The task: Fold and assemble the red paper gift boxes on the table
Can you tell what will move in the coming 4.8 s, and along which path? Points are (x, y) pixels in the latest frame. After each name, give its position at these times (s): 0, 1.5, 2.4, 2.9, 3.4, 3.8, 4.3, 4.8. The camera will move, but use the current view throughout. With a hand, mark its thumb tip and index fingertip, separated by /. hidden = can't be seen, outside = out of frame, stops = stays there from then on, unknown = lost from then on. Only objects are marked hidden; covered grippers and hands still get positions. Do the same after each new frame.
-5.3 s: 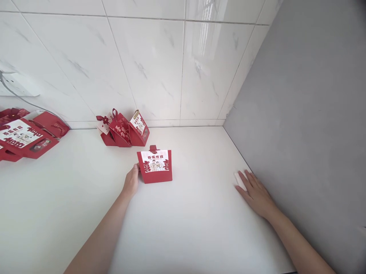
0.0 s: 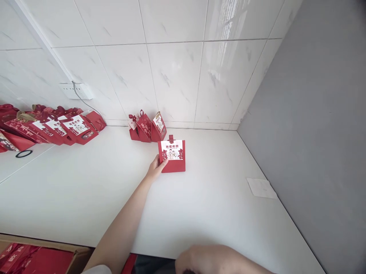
red gift box with red ribbon loop: (173, 155) (182, 147) (176, 145) (181, 147) (185, 150) (194, 141) (188, 151) (191, 145)
left hand: (168, 159)/(167, 153) (171, 151)/(178, 146) (166, 151)/(177, 147) (173, 154)/(179, 153) (175, 152)/(182, 153) (171, 151)/(178, 150) (182, 159)/(184, 153) (172, 153)/(174, 146)
right hand: outside (187, 160)/(189, 149) (189, 161)/(197, 147) (190, 161)/(187, 152) (195, 153)/(188, 154) (197, 155)/(199, 147) (181, 167)/(182, 157) (196, 153)/(190, 154)

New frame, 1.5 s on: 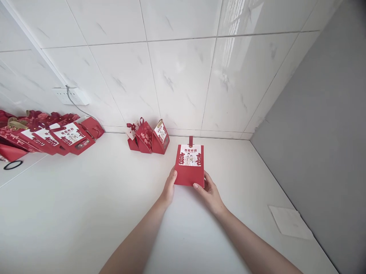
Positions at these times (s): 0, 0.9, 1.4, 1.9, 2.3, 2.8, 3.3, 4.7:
red gift box with red ribbon loop: (190, 164) (182, 162) (188, 164) (193, 167) (204, 157) (197, 170) (200, 162) (195, 168)
left hand: (176, 170)/(184, 162) (170, 170)/(183, 163) (178, 173)/(185, 171) (181, 170)/(188, 170) (175, 167)/(184, 165) (190, 181)/(191, 171) (177, 173)/(179, 161) (171, 169)/(177, 161)
right hand: (196, 183)/(197, 167) (199, 184)/(207, 165) (200, 185)/(195, 172) (206, 172)/(196, 172) (208, 177)/(210, 165) (189, 194)/(190, 178) (207, 173)/(199, 173) (199, 179)/(193, 180)

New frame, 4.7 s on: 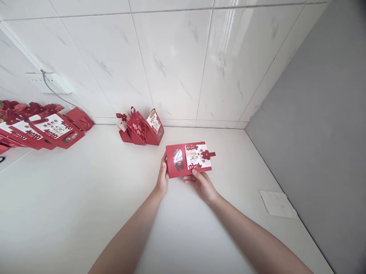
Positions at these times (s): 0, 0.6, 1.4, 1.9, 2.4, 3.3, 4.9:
red gift box with red ribbon loop: (188, 159) (181, 153) (196, 163) (192, 162) (187, 156) (182, 159) (185, 174)
left hand: (164, 161)/(170, 152) (164, 159)/(167, 152) (184, 172)/(184, 161) (173, 165)/(180, 161) (183, 173)/(180, 156) (167, 164)/(172, 159) (184, 173)/(177, 161)
right hand: (193, 169)/(187, 170) (184, 180)/(183, 167) (200, 165)/(195, 162) (202, 166)/(193, 160) (191, 178)/(196, 157) (190, 181)/(186, 171) (185, 154)/(188, 161)

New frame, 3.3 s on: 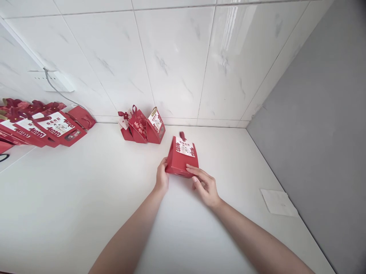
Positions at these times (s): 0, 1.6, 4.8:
red gift box with red ribbon loop: (183, 157) (187, 172) hidden
left hand: (168, 162)/(174, 158) (185, 171)/(179, 160) unknown
right hand: (191, 178)/(187, 169) (186, 152)/(190, 159) (227, 190)/(216, 177)

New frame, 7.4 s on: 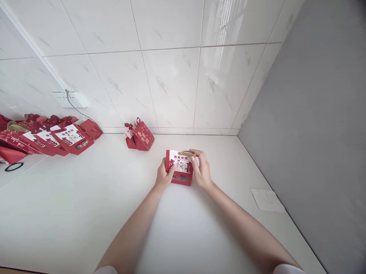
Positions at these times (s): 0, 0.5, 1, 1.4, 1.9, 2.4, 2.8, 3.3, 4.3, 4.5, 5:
red gift box with gold ribbon loop: (180, 167) (179, 166) (179, 157) (177, 151) (192, 146) (180, 147) (178, 145) (179, 149) (177, 148) (178, 148) (179, 151)
left hand: (175, 165)/(173, 160) (175, 163)/(174, 159) (171, 158)/(173, 154) (170, 156)/(172, 153) (171, 159)/(174, 154) (168, 155)/(172, 153) (167, 157)/(171, 153) (172, 168)/(174, 154) (171, 159)/(173, 152) (173, 160)/(174, 156) (174, 163)/(175, 161)
right hand: (193, 157)/(189, 151) (195, 147)/(195, 137) (188, 163)/(190, 151) (188, 160)/(187, 151) (200, 152)/(194, 150) (187, 161)/(189, 151) (184, 165)/(185, 153) (191, 168)/(188, 151) (188, 163)/(184, 161) (186, 165)/(185, 164) (189, 164)/(185, 154)

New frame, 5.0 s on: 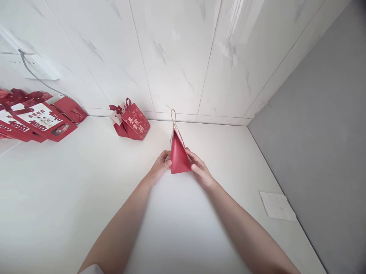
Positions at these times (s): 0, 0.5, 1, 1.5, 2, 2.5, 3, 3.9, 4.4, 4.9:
red gift box with gold ribbon loop: (180, 153) (181, 147) (176, 144) (175, 142) (178, 144) (178, 144) (179, 144) (174, 144) stops
left hand: (171, 161)/(172, 157) (175, 164)/(173, 145) (167, 155)/(176, 148) (162, 151)/(176, 147) (166, 157)/(179, 150) (166, 157)/(178, 149) (166, 156)/(178, 150) (169, 154)/(170, 145) (163, 150)/(172, 144) (162, 151)/(173, 145)
right hand: (191, 164)/(185, 150) (189, 161)/(186, 147) (188, 160)/(189, 146) (186, 163)/(189, 146) (184, 163)/(187, 146) (183, 163)/(188, 147) (183, 163)/(188, 147) (190, 160)/(189, 149) (189, 159)/(188, 147) (188, 159)/(193, 144)

